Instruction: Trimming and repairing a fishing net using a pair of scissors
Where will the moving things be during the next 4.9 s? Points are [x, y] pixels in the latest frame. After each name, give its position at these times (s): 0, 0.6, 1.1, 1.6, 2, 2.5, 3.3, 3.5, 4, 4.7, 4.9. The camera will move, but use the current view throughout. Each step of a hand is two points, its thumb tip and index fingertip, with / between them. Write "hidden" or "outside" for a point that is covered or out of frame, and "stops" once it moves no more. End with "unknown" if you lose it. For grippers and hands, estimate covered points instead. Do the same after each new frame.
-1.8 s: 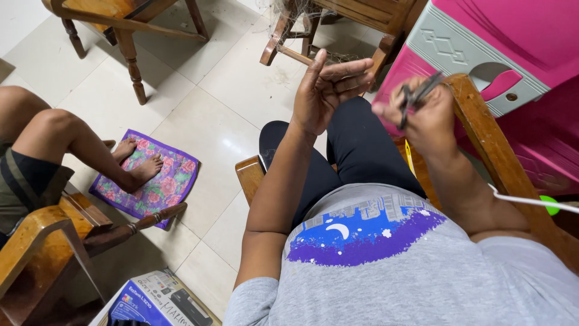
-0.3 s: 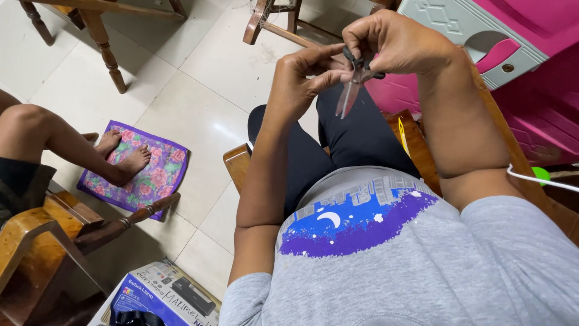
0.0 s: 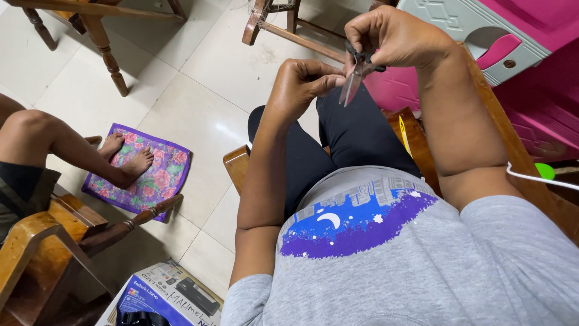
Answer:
black-handled scissors: [358, 72] [406, 59] [370, 79] [373, 78] [377, 79] [367, 85] [366, 87] [367, 87] [369, 90] [364, 85] [365, 84]
tangled piece of thin fishing net: hidden [325, 39] [336, 34] [342, 34] [338, 34] [320, 28] [331, 36] [335, 36] [332, 35] stops
left hand: [346, 79]/[347, 78] [307, 55]/[309, 60] [316, 49]/[321, 45] [323, 53]/[329, 49] [318, 51]/[325, 48] [312, 45]/[309, 35] [318, 50]/[316, 39] [321, 52]/[318, 42] [318, 50]/[316, 40] stops
right hand: [360, 73]/[365, 52] [374, 78]/[393, 71] [359, 96]/[386, 85] [359, 93]/[389, 92] [363, 91]/[390, 94] [363, 107]/[390, 99] [363, 108]/[390, 100] [363, 107]/[391, 99] [362, 108]/[392, 101] [359, 101]/[387, 93] [360, 100]/[388, 92]

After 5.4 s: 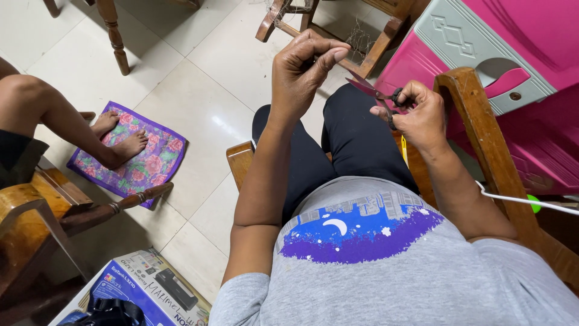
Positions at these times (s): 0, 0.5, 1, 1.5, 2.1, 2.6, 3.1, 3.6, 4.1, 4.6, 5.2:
black-handled scissors: [379, 95] [378, 96] [379, 94] [382, 99] [374, 104] [374, 104] [375, 104] [375, 104] [371, 109] stops
tangled piece of thin fishing net: [358, 41] [359, 42] [365, 45] [362, 43] [365, 46] [363, 43] [369, 48] [369, 48] [363, 41] [363, 41] [369, 45]
left hand: [343, 51]/[346, 44] [345, 52]/[348, 47] [352, 57]/[354, 55] [347, 55]/[349, 52] [350, 60]/[353, 55] [349, 57]/[353, 53] [354, 61]/[358, 56] [353, 61]/[357, 55] [347, 54]/[350, 47] [350, 55]/[354, 49] [356, 60]/[360, 55]
right hand: [372, 110]/[400, 106] [372, 109]/[401, 106] [374, 105]/[403, 105] [374, 115]/[402, 111] [368, 123]/[395, 116] [369, 125]/[397, 117] [373, 123]/[399, 117] [374, 123]/[402, 119] [368, 130]/[393, 120] stops

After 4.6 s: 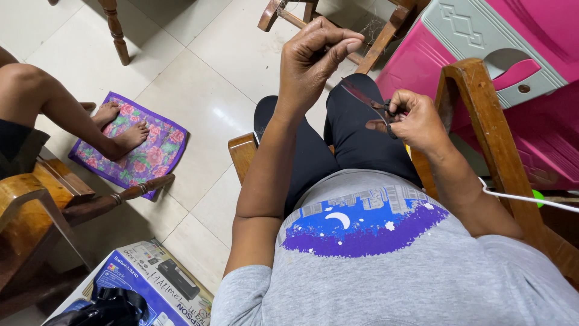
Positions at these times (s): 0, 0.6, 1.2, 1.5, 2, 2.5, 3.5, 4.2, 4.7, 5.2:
tangled piece of thin fishing net: [370, 29] [376, 33] [379, 33] [373, 30] [372, 29] [375, 33] [377, 33] [376, 33] [382, 37] [383, 38]
left hand: [356, 44]/[360, 37] [363, 49]/[366, 43] [365, 49]/[367, 44] [358, 45]/[362, 39] [357, 44]/[361, 38] [362, 47]/[365, 41] [362, 48]/[366, 42] [363, 48]/[364, 41] [368, 53]/[372, 47] [368, 52]/[371, 45]

